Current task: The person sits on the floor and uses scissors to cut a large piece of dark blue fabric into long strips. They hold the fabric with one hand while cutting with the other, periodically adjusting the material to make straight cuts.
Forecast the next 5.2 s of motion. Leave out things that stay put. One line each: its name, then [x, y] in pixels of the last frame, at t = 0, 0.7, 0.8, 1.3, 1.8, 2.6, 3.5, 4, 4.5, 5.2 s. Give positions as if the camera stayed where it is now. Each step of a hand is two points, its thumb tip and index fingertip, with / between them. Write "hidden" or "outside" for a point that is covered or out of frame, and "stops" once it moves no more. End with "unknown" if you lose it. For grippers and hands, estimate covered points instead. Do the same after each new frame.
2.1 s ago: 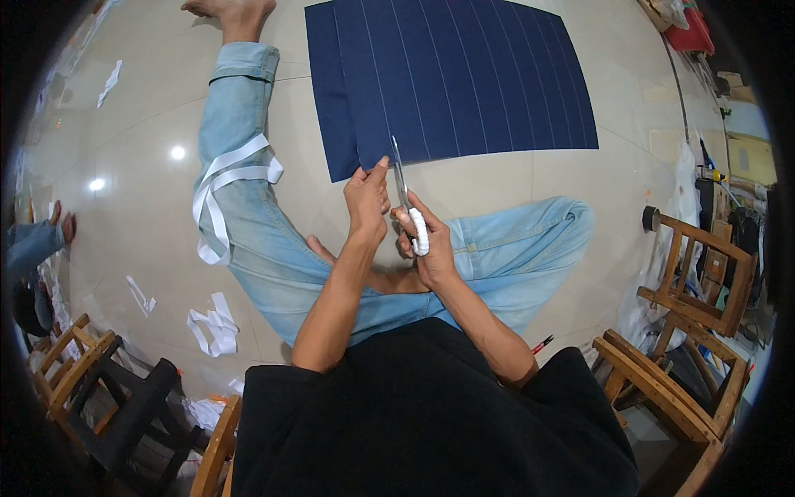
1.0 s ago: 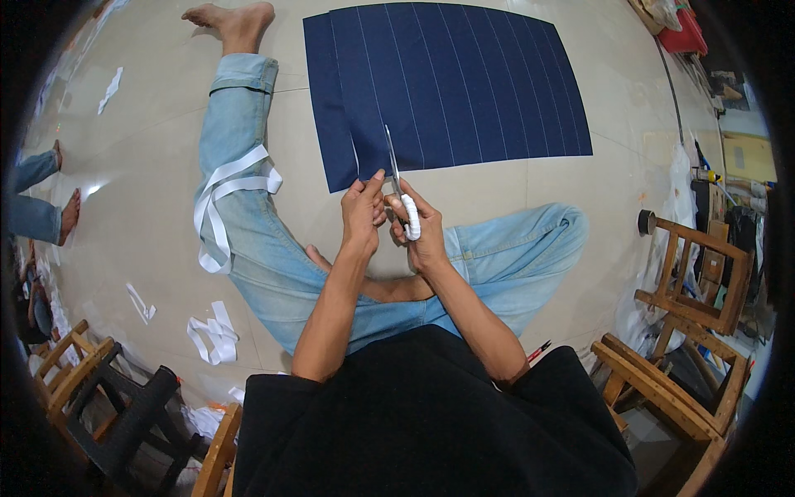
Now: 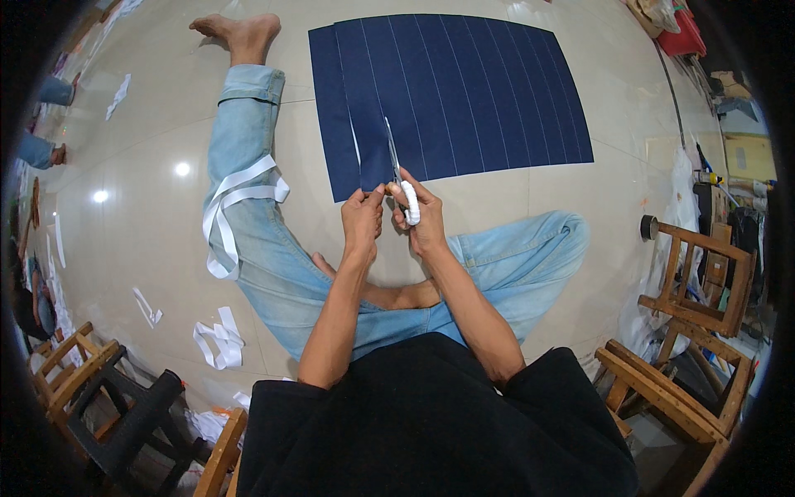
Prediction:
white-handled scissors: [400, 180] [398, 165] [396, 159] [394, 160] [392, 133] [389, 120] [385, 99] [379, 88] [381, 75] [379, 67]
right hand: [392, 188]/[398, 172] [392, 173]/[396, 159] [389, 167]/[394, 154] [383, 166]/[390, 152] [382, 140]/[389, 131] [378, 126]/[384, 118] [375, 103]/[381, 99] [368, 94]/[378, 89] [372, 79]/[376, 81] [368, 69]/[374, 71]

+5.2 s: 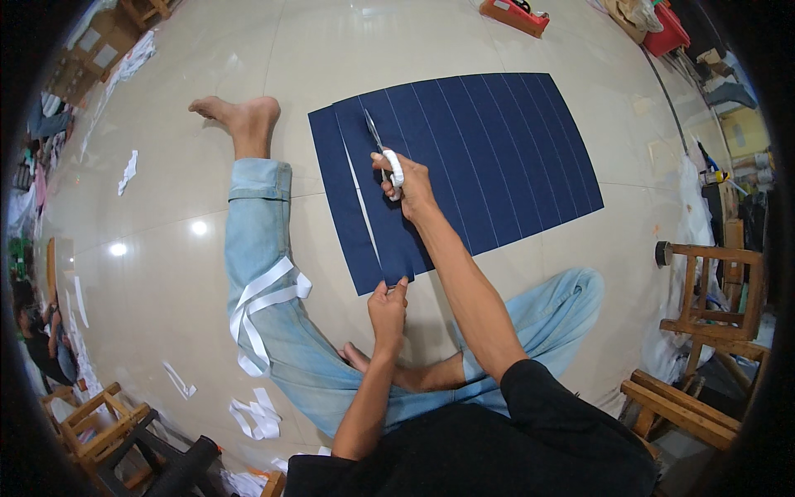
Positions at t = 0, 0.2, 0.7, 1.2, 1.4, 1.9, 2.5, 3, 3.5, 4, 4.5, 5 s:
white-handled scissors: [383, 150] [379, 136] [377, 136] [372, 123] [371, 123] [375, 118] [477, 284] [461, 263] [451, 262] [449, 272] [482, 253] [435, 298]
large navy fabric sheet with chalk lines: [467, 160] [468, 158] [466, 159] [467, 158] [466, 159] [480, 162] [490, 160] stops
navy fabric strip: [339, 204] [339, 204] [339, 204] [339, 204] [339, 204] [339, 204] [336, 205] [298, 201] stops
navy fabric strip: hidden hidden hidden hidden hidden [379, 190] [368, 186] [328, 194] stops
left hand: [404, 278]/[403, 286] [405, 279]/[403, 287] [405, 280]/[402, 289] [406, 279]/[401, 290] [405, 278]/[402, 290] [407, 278]/[405, 289] [382, 185]/[354, 154] [408, 151]/[390, 120] [398, 208]/[378, 170] [403, 276]/[390, 234] [92, 204]/[53, 200] [211, 83]/[154, 101]
right hand: [372, 156]/[379, 152] [369, 142]/[376, 139] [366, 143]/[375, 139] [360, 128]/[370, 125] [360, 129]/[370, 125] [367, 127]/[373, 123] [466, 297]/[480, 265] [452, 282]/[478, 244] [442, 282]/[469, 239] [438, 290]/[466, 247] [467, 273]/[487, 247] [444, 314]/[441, 287]

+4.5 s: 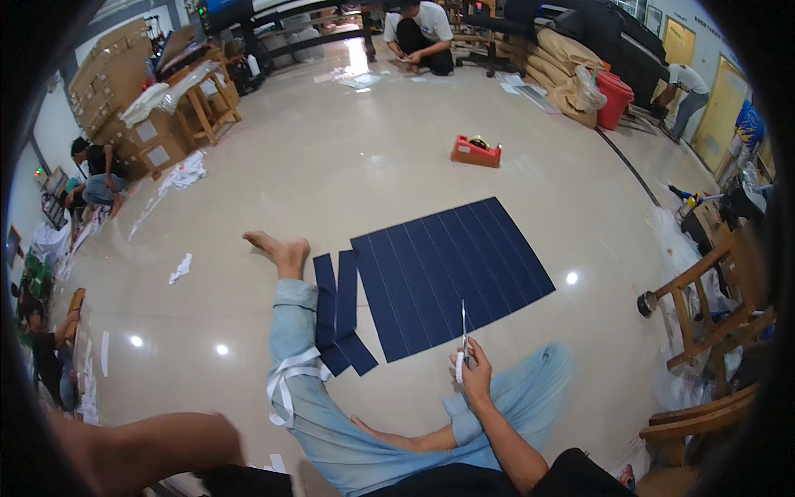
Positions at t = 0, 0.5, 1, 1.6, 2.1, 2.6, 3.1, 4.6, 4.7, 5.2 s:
white-handled scissors: [463, 343] [428, 376] [442, 384] [442, 384] [442, 384] [442, 384] [442, 384] [431, 400] [429, 400] [450, 402]
left hand: [220, 261]/[184, 246] [278, 222]/[240, 222] unknown
right hand: [454, 360]/[470, 341] [438, 391]/[433, 369] [451, 388]/[448, 368] unknown

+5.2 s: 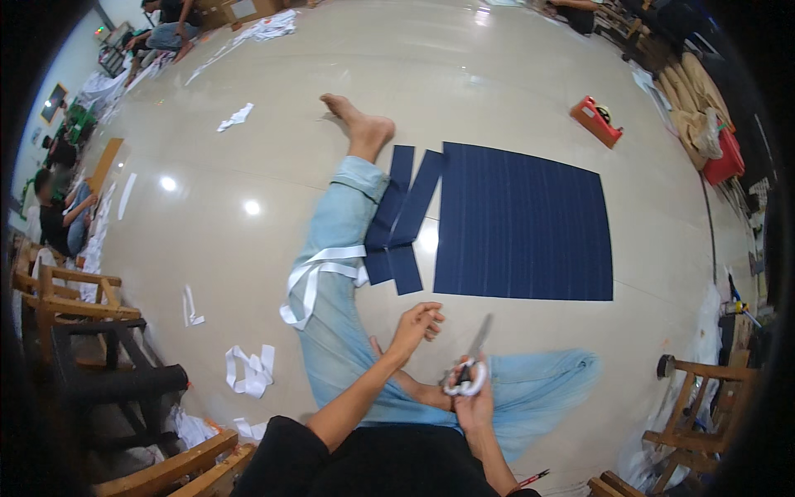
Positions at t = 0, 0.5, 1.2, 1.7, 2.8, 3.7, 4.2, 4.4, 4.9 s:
white-handled scissors: [471, 360] [466, 327] [467, 324] [465, 324] [461, 324] [464, 302] [465, 297] [466, 284] [464, 283]
left hand: [433, 312]/[440, 307] [438, 276]/[446, 287] [458, 284]/[450, 297] [456, 285]/[447, 296] [456, 286]/[447, 296] [455, 288]/[447, 297] [449, 288]/[443, 300] stops
right hand: [479, 367]/[477, 349] [469, 335]/[468, 316] [459, 333]/[466, 316] [455, 332]/[463, 315] [451, 333]/[460, 316] [455, 309]/[462, 296] [459, 305]/[464, 292] [458, 292]/[464, 279] [455, 291]/[463, 278]

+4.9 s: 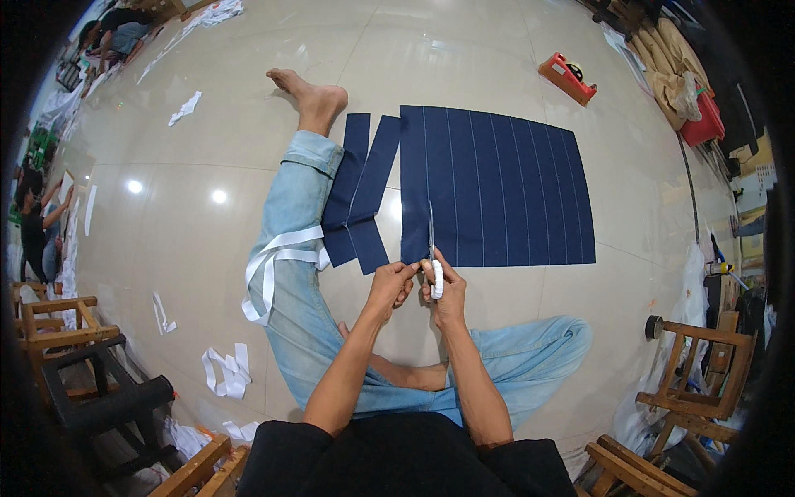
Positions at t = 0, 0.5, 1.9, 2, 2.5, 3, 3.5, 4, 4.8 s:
white-handled scissors: [432, 256] [435, 242] [433, 214] [434, 215] [436, 208] [434, 196] [435, 186] [433, 176] [433, 157]
right hand: [424, 265]/[432, 249] [428, 246]/[433, 235] [424, 221]/[432, 210] [423, 221]/[432, 210] [429, 211]/[435, 205] [424, 200]/[431, 193] [428, 188]/[432, 184] [423, 179]/[430, 174] [426, 157]/[430, 155]

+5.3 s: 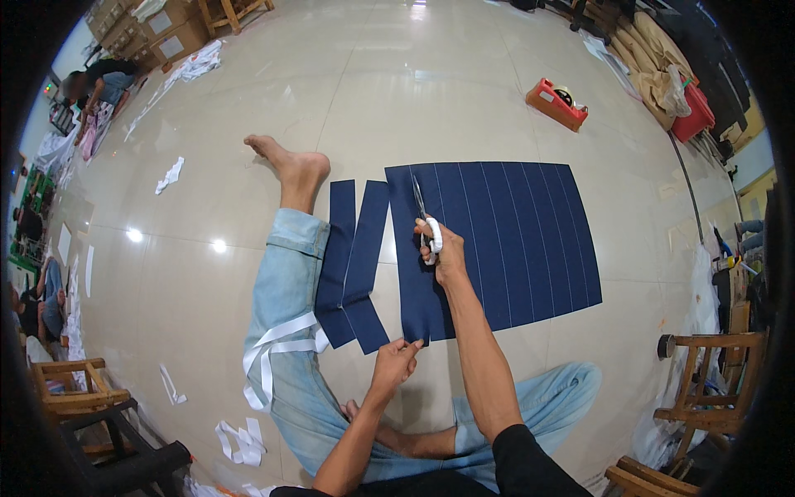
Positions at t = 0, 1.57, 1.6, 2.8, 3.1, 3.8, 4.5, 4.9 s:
white-handled scissors: [426, 220] [421, 198] [420, 198] [387, 308] [347, 319] [517, 323] [557, 259] [561, 281]
navy fabric strip: [334, 262] [334, 262] [334, 262] [338, 255] [323, 280] [329, 262] stops
navy fabric strip: [361, 265] [361, 265] [361, 265] [364, 273] [338, 278] [344, 262] stops
navy fabric strip: hidden [413, 254] [413, 254] [397, 252] [364, 257] [365, 249] stops
left hand: [422, 340]/[416, 355] [424, 342]/[419, 356] [424, 342]/[419, 356] [396, 238]/[393, 208] [364, 242]/[358, 213] [442, 325]/[436, 292] [431, 291]/[422, 256] [424, 318]/[414, 285]
right hand: [418, 221]/[423, 217] [410, 199]/[417, 195] [409, 199]/[417, 195] [385, 332]/[400, 299] [346, 341]/[356, 311] [506, 335]/[528, 317] [549, 275]/[568, 256] [551, 295]/[572, 278]

